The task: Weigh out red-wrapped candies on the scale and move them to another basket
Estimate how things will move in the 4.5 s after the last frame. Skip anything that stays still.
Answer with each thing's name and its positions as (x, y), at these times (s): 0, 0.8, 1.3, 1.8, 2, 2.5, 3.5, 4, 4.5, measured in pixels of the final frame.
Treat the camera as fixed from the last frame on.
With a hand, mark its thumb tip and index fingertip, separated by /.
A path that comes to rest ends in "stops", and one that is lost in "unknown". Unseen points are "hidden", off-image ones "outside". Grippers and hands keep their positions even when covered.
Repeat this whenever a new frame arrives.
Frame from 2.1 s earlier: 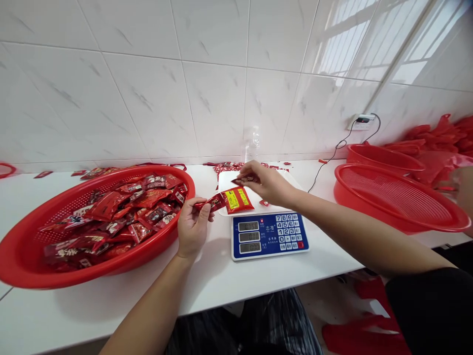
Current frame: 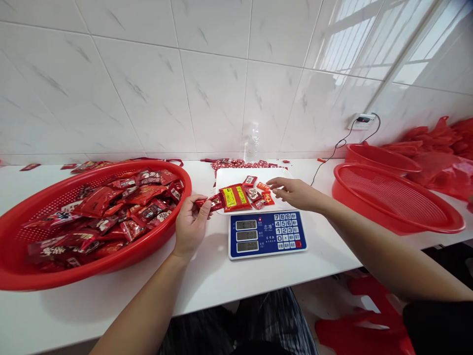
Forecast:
large red packet with yellow label: (235, 197) (235, 197) (235, 197) (235, 197) (235, 197) (235, 197) (236, 190) (271, 155) (364, 170)
bunch of small red candies: (211, 203) (210, 202) (209, 203) (210, 203) (210, 203) (226, 225) (207, 208) (206, 206) (209, 205)
small red candy: (263, 186) (259, 183) (265, 166) (272, 173) (270, 181) hidden hidden hidden hidden
left hand: (210, 202)/(207, 199) (209, 202)/(205, 200) (208, 202)/(205, 200) (210, 203)/(207, 200) (209, 203)/(207, 200) (224, 221)/(226, 207) (203, 202)/(199, 201) (202, 201)/(198, 198) (206, 201)/(202, 197)
right hand: (274, 190)/(266, 186) (259, 185)/(255, 179) (267, 168)/(260, 166) (273, 176)/(266, 172) (270, 182)/(263, 180) (227, 209)/(211, 206) (230, 201)/(230, 186) (264, 157)/(271, 153) (355, 170)/(367, 167)

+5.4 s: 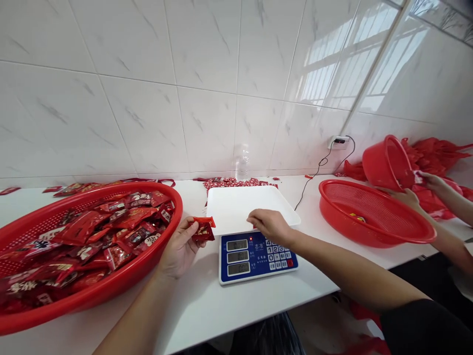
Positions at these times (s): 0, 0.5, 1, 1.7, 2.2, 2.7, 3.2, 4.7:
bunch of small red candies: (203, 229) (212, 228) (233, 214) (237, 210) stops
left hand: (201, 224)/(199, 222) (210, 225)/(209, 224) (237, 217)/(236, 202) (151, 246)/(154, 217) (132, 208)/(133, 194) (207, 192)/(212, 189) (259, 217)/(254, 206) unknown
right hand: (250, 218)/(250, 222) (340, 188)/(339, 191) (279, 213)/(276, 203) (292, 226)/(289, 223) (292, 226)/(289, 222) (291, 222)/(287, 219) (290, 221)/(285, 218) (288, 226)/(284, 222)

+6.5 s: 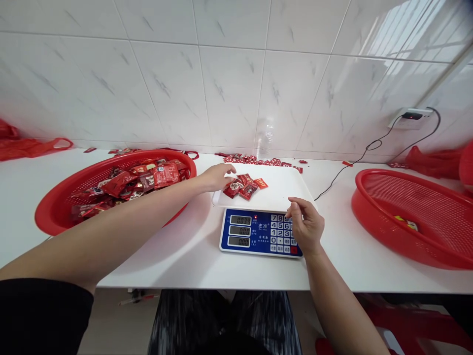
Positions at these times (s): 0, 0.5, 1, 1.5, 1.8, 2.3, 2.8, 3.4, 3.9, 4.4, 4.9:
red and gold candy packet: hidden hidden hidden hidden hidden hidden (199, 175) (227, 187) (228, 190) (231, 187) (233, 183)
left hand: (233, 179)/(235, 174) (226, 183)/(236, 180) (231, 181)/(237, 177) (142, 177)/(143, 173) (129, 196)/(129, 182) unknown

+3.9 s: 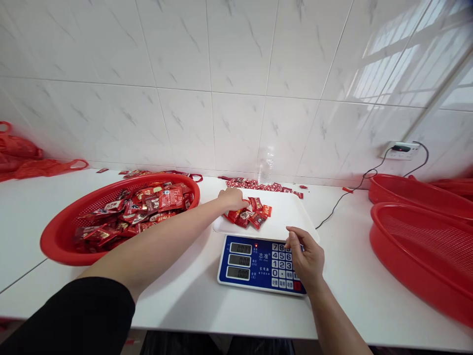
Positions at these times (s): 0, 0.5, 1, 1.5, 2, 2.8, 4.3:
red and gold candy packet: (232, 215) (235, 211) (237, 207) (240, 203) stops
small orange-red candy: hidden hidden (263, 192) (299, 230) (298, 227) (302, 229) (271, 236)
left hand: (249, 204)/(241, 206) (247, 203)/(248, 198) (263, 197)/(262, 193) (265, 213)/(265, 210) (255, 204)/(252, 198) (236, 204)/(240, 198) (217, 234)/(223, 225)
right hand: (292, 236)/(286, 230) (291, 235)/(286, 230) (292, 235)/(290, 226) (293, 237)/(292, 230) (293, 234)/(291, 230) (295, 236)/(295, 230) (265, 243)/(269, 246)

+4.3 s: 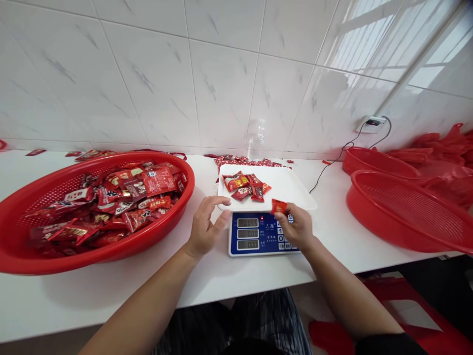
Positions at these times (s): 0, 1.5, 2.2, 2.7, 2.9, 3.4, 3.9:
small orange-red candy: (279, 207) (209, 203) (207, 202) (209, 202) (210, 202) (212, 199) (212, 203)
left hand: (227, 212)/(230, 203) (209, 190)/(209, 195) (207, 189)/(207, 193) (209, 190)/(208, 194) stops
right hand: (276, 214)/(277, 216) (278, 201)/(274, 202) (235, 198)/(235, 177) (250, 180)/(244, 169) (266, 167)/(263, 159) (378, 166)/(384, 163) (289, 176)/(289, 161)

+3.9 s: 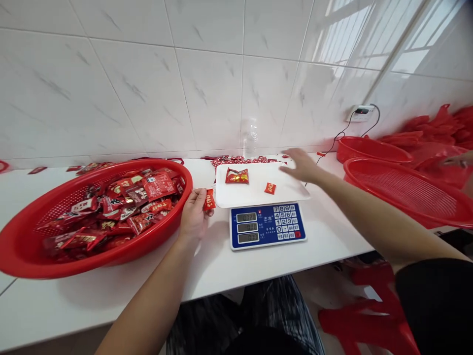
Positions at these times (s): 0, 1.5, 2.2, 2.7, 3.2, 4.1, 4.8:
red and gold candy packet: (237, 177) (277, 159) hidden hidden hidden hidden hidden
small orange-red candy: (210, 201) (210, 200) (215, 198) (245, 197) stops
left hand: (208, 190)/(207, 194) (209, 189)/(208, 193) (213, 191)/(212, 191) (237, 193)/(236, 180) (148, 230)/(136, 199) (154, 220)/(152, 196) (128, 202)/(135, 195)
right hand: (282, 170)/(282, 156) (277, 164)/(272, 157) (352, 168)/(360, 165) (274, 206)/(269, 200) (278, 217)/(275, 213) (276, 218)/(271, 213) (277, 217)/(271, 212)

